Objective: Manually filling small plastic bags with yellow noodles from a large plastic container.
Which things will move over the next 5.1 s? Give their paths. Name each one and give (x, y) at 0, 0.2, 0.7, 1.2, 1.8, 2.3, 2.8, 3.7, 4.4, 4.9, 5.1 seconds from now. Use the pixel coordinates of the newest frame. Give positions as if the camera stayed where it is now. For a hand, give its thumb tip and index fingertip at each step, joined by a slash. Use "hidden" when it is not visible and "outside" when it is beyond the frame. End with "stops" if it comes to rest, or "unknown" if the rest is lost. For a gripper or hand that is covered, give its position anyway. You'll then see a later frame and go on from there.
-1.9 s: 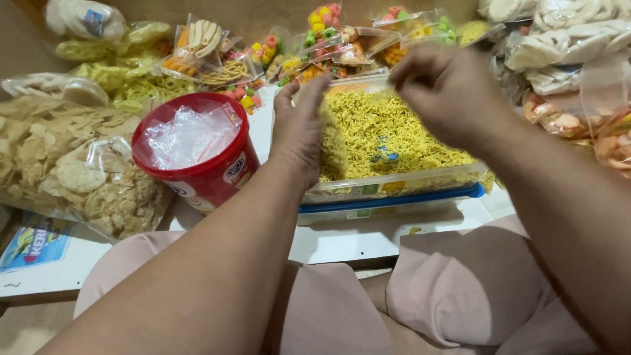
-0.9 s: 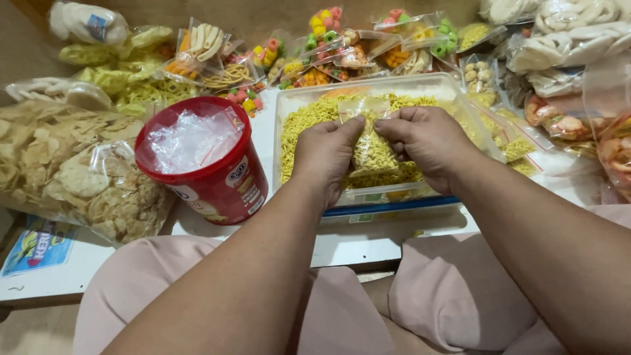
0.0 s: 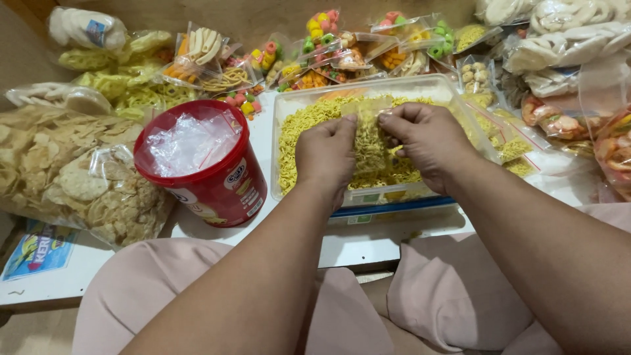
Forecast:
small clear zip bag: (368, 138) (366, 136) (369, 141) (370, 143) (371, 146) (372, 148) (370, 144) (369, 130) (358, 122) (358, 114) (357, 114)
left hand: (352, 121)/(358, 127) (350, 119)/(347, 111) (358, 122)/(359, 115) (359, 121)/(360, 119) (362, 127)/(362, 123) (368, 128)/(366, 124) (359, 121)/(358, 121) (352, 103)/(330, 117) (361, 119)/(314, 114) (357, 114)/(335, 114) (347, 104)/(334, 120)
right hand: (380, 120)/(382, 125) (382, 116)/(385, 110) (374, 122)/(370, 117) (379, 115)/(381, 106) (374, 122)/(375, 120) (375, 121)/(374, 120) (378, 113)/(376, 120) (357, 128)/(385, 133) (373, 122)/(385, 129) (367, 130)/(379, 130) (370, 124)/(379, 108)

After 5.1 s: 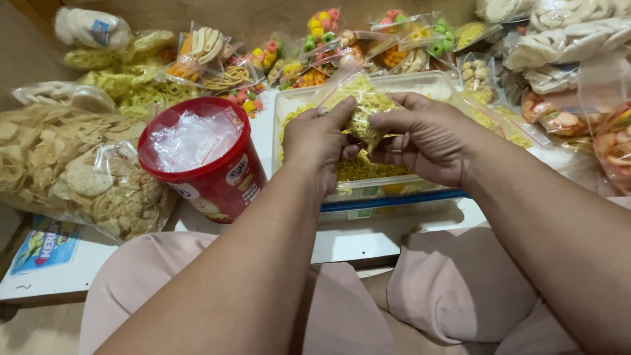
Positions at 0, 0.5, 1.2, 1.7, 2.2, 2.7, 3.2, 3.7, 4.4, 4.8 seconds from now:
small clear zip bag: (359, 108) (362, 125) hidden hidden hidden hidden hidden hidden hidden hidden
small clear zip bag: hidden hidden hidden hidden hidden hidden hidden (157, 92) (345, 120) (359, 128)
left hand: (349, 98)/(336, 115) (349, 99)/(329, 116) (197, 110)/(208, 96) (230, 113)/(221, 126) (114, 92)/(125, 104) (235, 133)/(233, 132) (233, 129)/(234, 133) (108, 83)/(127, 77) (309, 113)/(307, 110) (355, 116)/(354, 123)
right hand: (372, 117)/(381, 102) (371, 129)/(379, 108) (442, 104)/(463, 81) (385, 167)/(370, 165) (383, 163)/(371, 159) (386, 163)/(375, 159) (383, 161)/(373, 159) (375, 163)/(375, 161) (384, 120)/(383, 111) (373, 123)/(376, 104)

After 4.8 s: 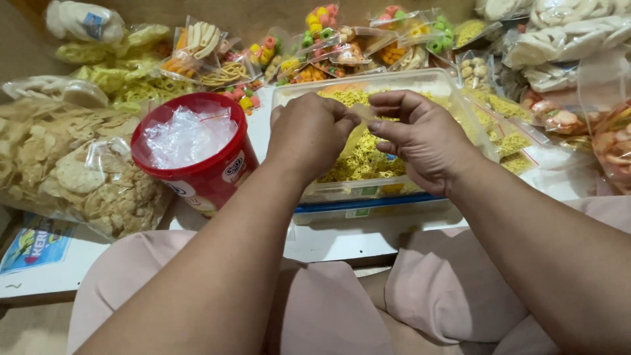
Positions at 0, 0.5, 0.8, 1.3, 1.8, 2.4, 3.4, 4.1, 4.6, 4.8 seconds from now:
small clear zip bag: (355, 128) (353, 130) (357, 118) (350, 119) (338, 127) (300, 128) (299, 130) (312, 144) (322, 139) (338, 128)
clear plastic spoon: hidden hidden hidden hidden hidden (378, 166) (390, 133) (376, 156) (368, 118) (359, 108)
left hand: (351, 116)/(350, 122) (346, 133)/(341, 126) (339, 138)/(334, 135) (332, 154)/(323, 115) (345, 150)/(329, 121) (319, 137)/(295, 119) (302, 145)/(288, 123) (308, 160)/(298, 126) (312, 152)/(304, 126) (352, 147)/(321, 122)
right hand: (369, 123)/(372, 104) (363, 128)/(362, 129) (378, 112)/(383, 115) (367, 115)/(358, 127) (383, 127)/(377, 112) (385, 175)/(371, 176) (416, 94)/(432, 75) (399, 126)/(396, 128) (412, 84)/(408, 90) (382, 79)/(392, 67)

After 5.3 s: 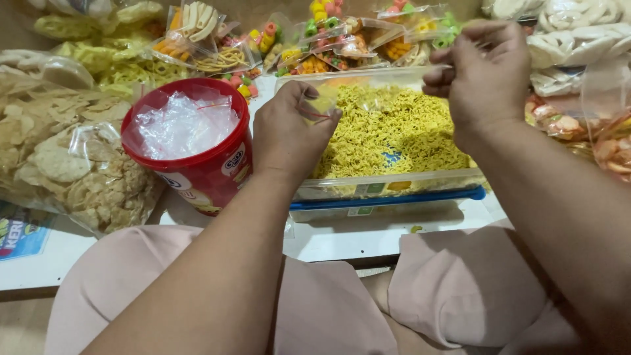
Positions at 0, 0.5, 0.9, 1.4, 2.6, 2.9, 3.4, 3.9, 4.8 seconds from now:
small clear zip bag: (319, 105) (327, 112) (324, 114) (337, 125) (336, 123) (337, 122) (336, 120) (317, 104) (315, 106)
clear plastic spoon: (385, 97) (371, 146) (380, 134) (382, 100) (384, 144) (394, 128) (365, 94) (357, 60) (375, 140)
left hand: (332, 114)/(313, 102) (335, 121)/(319, 104) (332, 125)/(316, 106) (343, 145)/(326, 112) (341, 139)/(326, 109) (339, 139)/(325, 111) (342, 142)/(322, 105) (337, 121)/(313, 95) (332, 117)/(314, 97)
right hand: (460, 38)/(469, 31) (391, 113)/(388, 114) (427, 108)/(417, 112) (436, 66)/(426, 73) (415, 113)/(412, 114) (442, 94)/(434, 98) (406, 53)/(409, 49) (409, 14)/(420, 2) (431, 110)/(419, 116)

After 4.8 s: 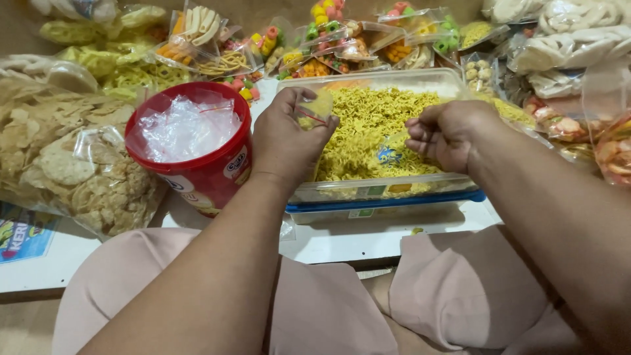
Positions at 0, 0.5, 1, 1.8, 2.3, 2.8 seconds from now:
small clear zip bag: (314, 110) (330, 121) (325, 112) (347, 137) (376, 139) (375, 144)
clear plastic spoon: (375, 144) (376, 89) (362, 69) hidden hidden hidden
left hand: (332, 121)/(313, 102) (345, 137)/(318, 102) (345, 131)/(315, 101) (321, 82)/(337, 74) (340, 115)/(341, 129) (339, 124)/(336, 134)
right hand: (430, 114)/(418, 120) (425, 51)/(419, 58) (395, 24)/(397, 23) (347, 124)/(343, 123) (374, 108)/(373, 111) (372, 109)/(388, 129)

